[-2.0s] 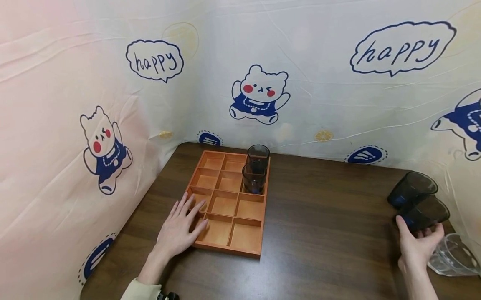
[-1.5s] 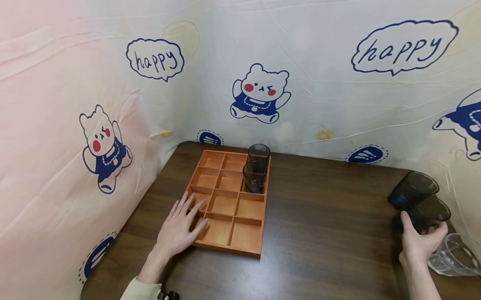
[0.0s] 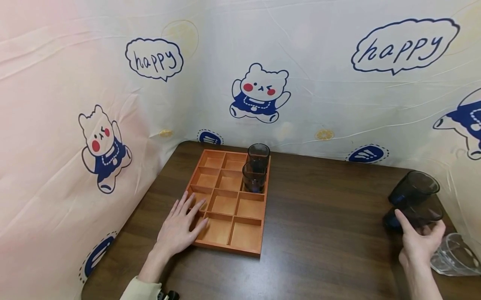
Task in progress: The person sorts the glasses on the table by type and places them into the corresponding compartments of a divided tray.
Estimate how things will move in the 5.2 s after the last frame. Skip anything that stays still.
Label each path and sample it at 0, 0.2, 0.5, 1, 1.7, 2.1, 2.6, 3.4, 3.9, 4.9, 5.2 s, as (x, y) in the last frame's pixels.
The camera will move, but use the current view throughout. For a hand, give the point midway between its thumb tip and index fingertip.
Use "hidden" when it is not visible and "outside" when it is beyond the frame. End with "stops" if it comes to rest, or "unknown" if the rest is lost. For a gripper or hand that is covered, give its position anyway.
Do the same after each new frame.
dark tinted glass tumbler: (413, 216) (409, 215) (402, 213) (391, 209) (380, 207) (372, 203) (358, 198) (336, 197) (325, 197) (305, 195) (297, 195)

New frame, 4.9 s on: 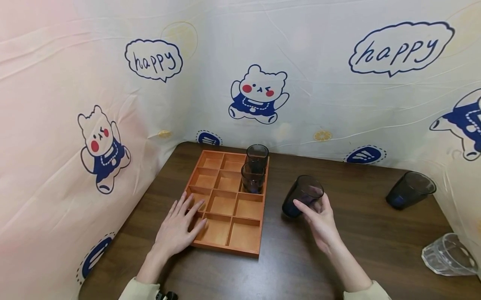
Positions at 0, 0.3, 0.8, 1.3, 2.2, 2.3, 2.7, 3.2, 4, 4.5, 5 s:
dark tinted glass tumbler: (303, 196) (296, 195) (287, 194) (278, 194) (270, 194) (270, 193) (265, 193) (262, 194) (259, 197) stops
right hand: (296, 195) (290, 194) (281, 194) (272, 193) (262, 193) (262, 193) (258, 193) (255, 194) (251, 196) (248, 196) (244, 198)

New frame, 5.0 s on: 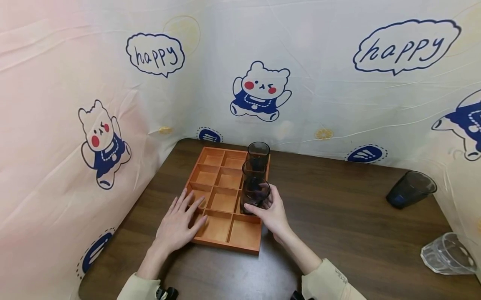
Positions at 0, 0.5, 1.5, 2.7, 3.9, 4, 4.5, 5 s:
right hand: (246, 195) (243, 197) (244, 199) (261, 198) (294, 193) (299, 191) (311, 189) (324, 188)

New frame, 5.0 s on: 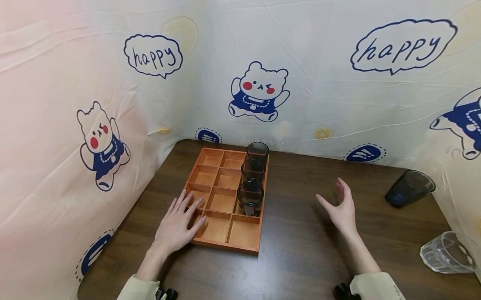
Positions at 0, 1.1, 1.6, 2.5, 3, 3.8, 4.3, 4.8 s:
right hand: (323, 188) (349, 189) (365, 193) (391, 200) (402, 198) (405, 194) (404, 190) (405, 188)

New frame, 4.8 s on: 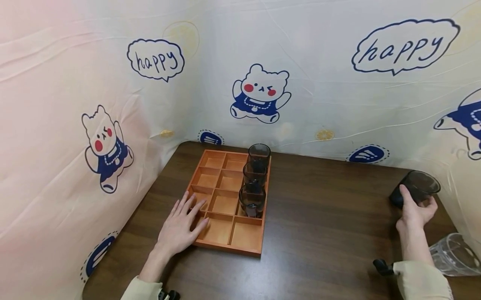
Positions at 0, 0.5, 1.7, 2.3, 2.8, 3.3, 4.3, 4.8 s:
dark tinted glass tumbler: (415, 189) (415, 189) hidden (403, 190) (392, 190) (379, 189) (356, 191) (350, 192)

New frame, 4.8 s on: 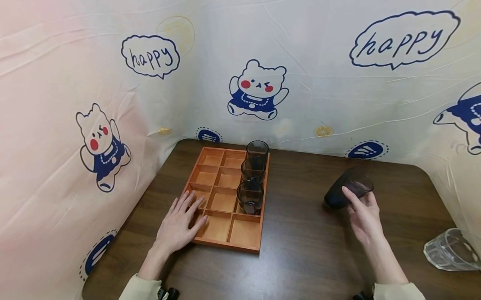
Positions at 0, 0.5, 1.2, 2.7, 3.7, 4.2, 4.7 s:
dark tinted glass tumbler: (348, 189) (337, 193) (328, 196) (296, 209) (278, 213) (270, 213) (266, 214)
right hand: (344, 187) (332, 190) (323, 193) (291, 206) (271, 211) (262, 212) (258, 214)

